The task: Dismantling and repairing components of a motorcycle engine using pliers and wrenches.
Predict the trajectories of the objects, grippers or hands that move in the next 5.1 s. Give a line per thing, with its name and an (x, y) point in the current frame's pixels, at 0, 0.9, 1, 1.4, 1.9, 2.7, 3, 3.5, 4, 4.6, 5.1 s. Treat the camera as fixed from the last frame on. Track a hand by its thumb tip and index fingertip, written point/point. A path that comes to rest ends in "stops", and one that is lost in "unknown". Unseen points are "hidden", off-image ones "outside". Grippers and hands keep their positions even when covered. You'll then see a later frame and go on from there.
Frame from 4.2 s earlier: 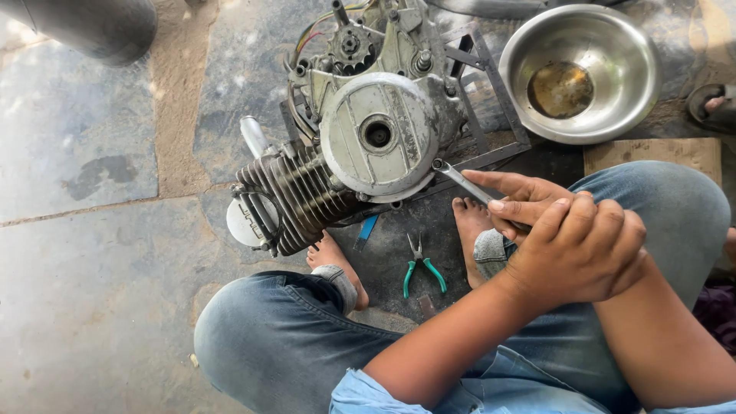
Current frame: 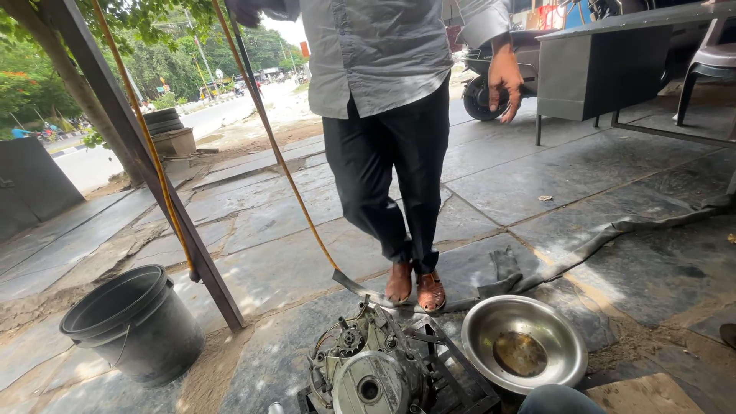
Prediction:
silver ring wrench: hidden outside outside outside outside (454, 371) (455, 387) (479, 397) outside outside outside

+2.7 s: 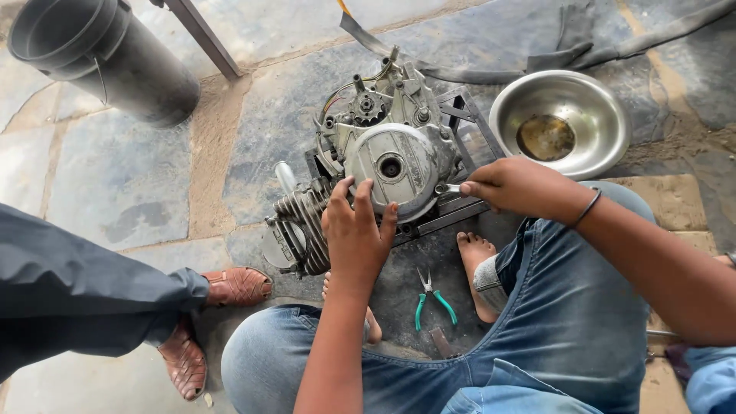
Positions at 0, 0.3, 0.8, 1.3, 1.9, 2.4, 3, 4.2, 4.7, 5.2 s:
silver ring wrench: (489, 191) (483, 206) (509, 218) (485, 243) (481, 254) (483, 253) (483, 258) (480, 258) stops
left hand: (393, 205)/(366, 181) (395, 205)/(368, 180) (411, 217)/(370, 179) (411, 212)/(368, 180) (415, 217)/(374, 181) (415, 220)/(376, 182) (415, 221)/(378, 181) (431, 206)/(389, 165) (433, 184)/(390, 163) (430, 185)/(393, 168)
right hand: (463, 188)/(471, 192) (463, 200)/(466, 206) (489, 229)/(456, 212) (476, 222)/(455, 231) (477, 225)/(451, 234) (471, 239)/(452, 235) (476, 239)/(454, 235) (470, 250)/(474, 266) stops

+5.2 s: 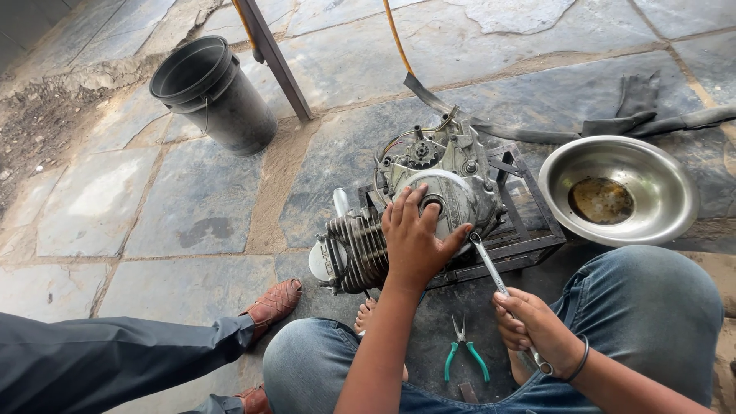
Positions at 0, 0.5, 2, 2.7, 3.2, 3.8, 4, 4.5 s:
silver ring wrench: (509, 302) (509, 301) (453, 334) (518, 249) (529, 231) (522, 245) stops
left hand: (468, 227)/(435, 208) (467, 227)/(433, 209) (461, 223)/(428, 211) (452, 227)/(427, 202) (450, 229)/(426, 205) (463, 226)/(427, 195) (463, 224)/(428, 194) (465, 227)/(428, 201)
right hand: (500, 293)/(502, 311) (499, 293)/(503, 310) (440, 335)/(447, 358) (499, 246)/(505, 243) (495, 232)/(510, 231) (493, 236)/(503, 243) (494, 241)/(499, 245) (488, 245)/(513, 249)

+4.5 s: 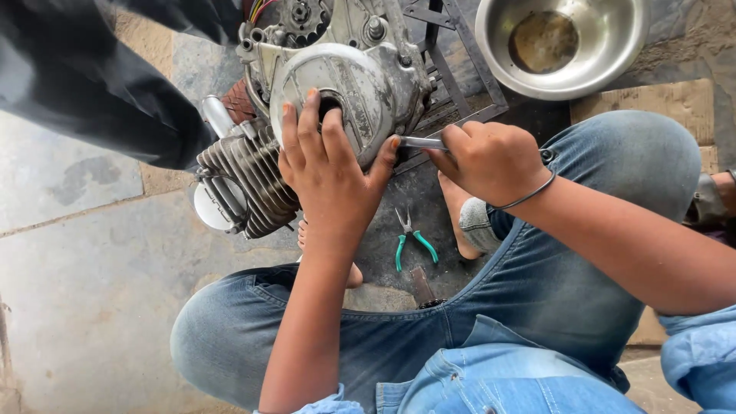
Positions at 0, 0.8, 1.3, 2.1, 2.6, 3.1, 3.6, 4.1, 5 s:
silver ring wrench: (474, 148) (470, 136) (470, 133) (473, 126) (468, 112) (474, 112) (472, 161) (360, 259) (372, 252)
left hand: (394, 138)/(336, 111) (388, 143)/(336, 110) (377, 137)/(334, 112) (383, 141)/(335, 112) (381, 141)/(335, 112) (349, 147)/(328, 113) (290, 154)/(275, 135) (299, 168)/(280, 143) (322, 169)/(285, 137)
right hand: (429, 152)/(460, 151) (431, 145)/(457, 138) (432, 143)/(456, 134) (434, 138)/(462, 127) (429, 135)/(468, 120) (436, 135)/(472, 119) (440, 165)/(461, 160) (352, 227)/(340, 219) (343, 269)/(343, 234)

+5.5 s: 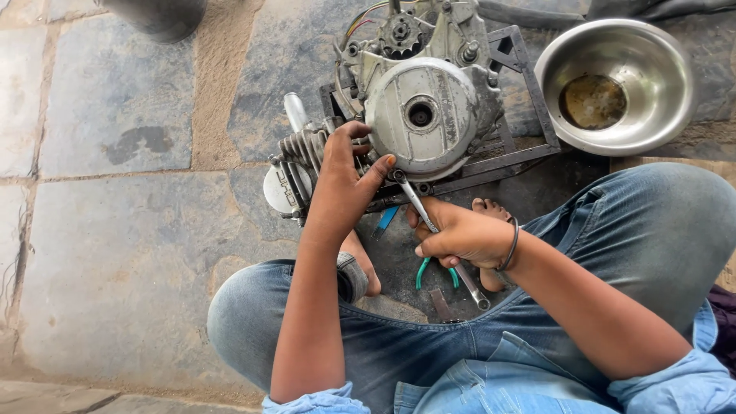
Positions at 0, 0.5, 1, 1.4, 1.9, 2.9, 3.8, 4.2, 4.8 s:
silver ring wrench: (442, 240) (415, 249) (406, 251) (414, 251) (424, 249) (405, 248) (406, 235) (412, 251) (319, 155)
left hand: (393, 160)/(364, 126) (394, 161)/(364, 127) (396, 175)/(368, 126) (395, 175)/(365, 128) (397, 174)/(366, 128) (395, 179)/(370, 126) (385, 212)/(359, 197) (414, 259)/(385, 238) (319, 160)/(313, 156)
right hand: (420, 254)/(412, 230) (395, 238)/(401, 231) (407, 203)/(392, 223) (383, 244)/(392, 224) (400, 229)/(403, 228) (385, 218)/(393, 223) (394, 210)/(380, 224) (415, 225)/(385, 233) unknown

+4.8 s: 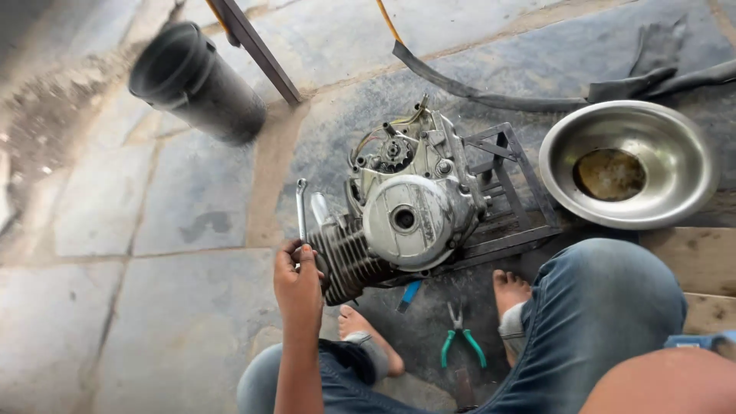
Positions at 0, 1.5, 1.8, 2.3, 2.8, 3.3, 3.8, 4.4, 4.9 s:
silver ring wrench: (305, 241) (299, 245) (300, 252) (306, 254) (294, 245) (284, 240) (294, 248) (326, 257) (310, 257)
left hand: (303, 247)/(301, 241) (301, 256)/(308, 230) (312, 246)/(299, 244) (316, 247)/(304, 252) (309, 239)/(293, 245) (302, 237)/(289, 243) (310, 244)/(295, 249) (348, 271)/(313, 260) (305, 272)/(301, 241)

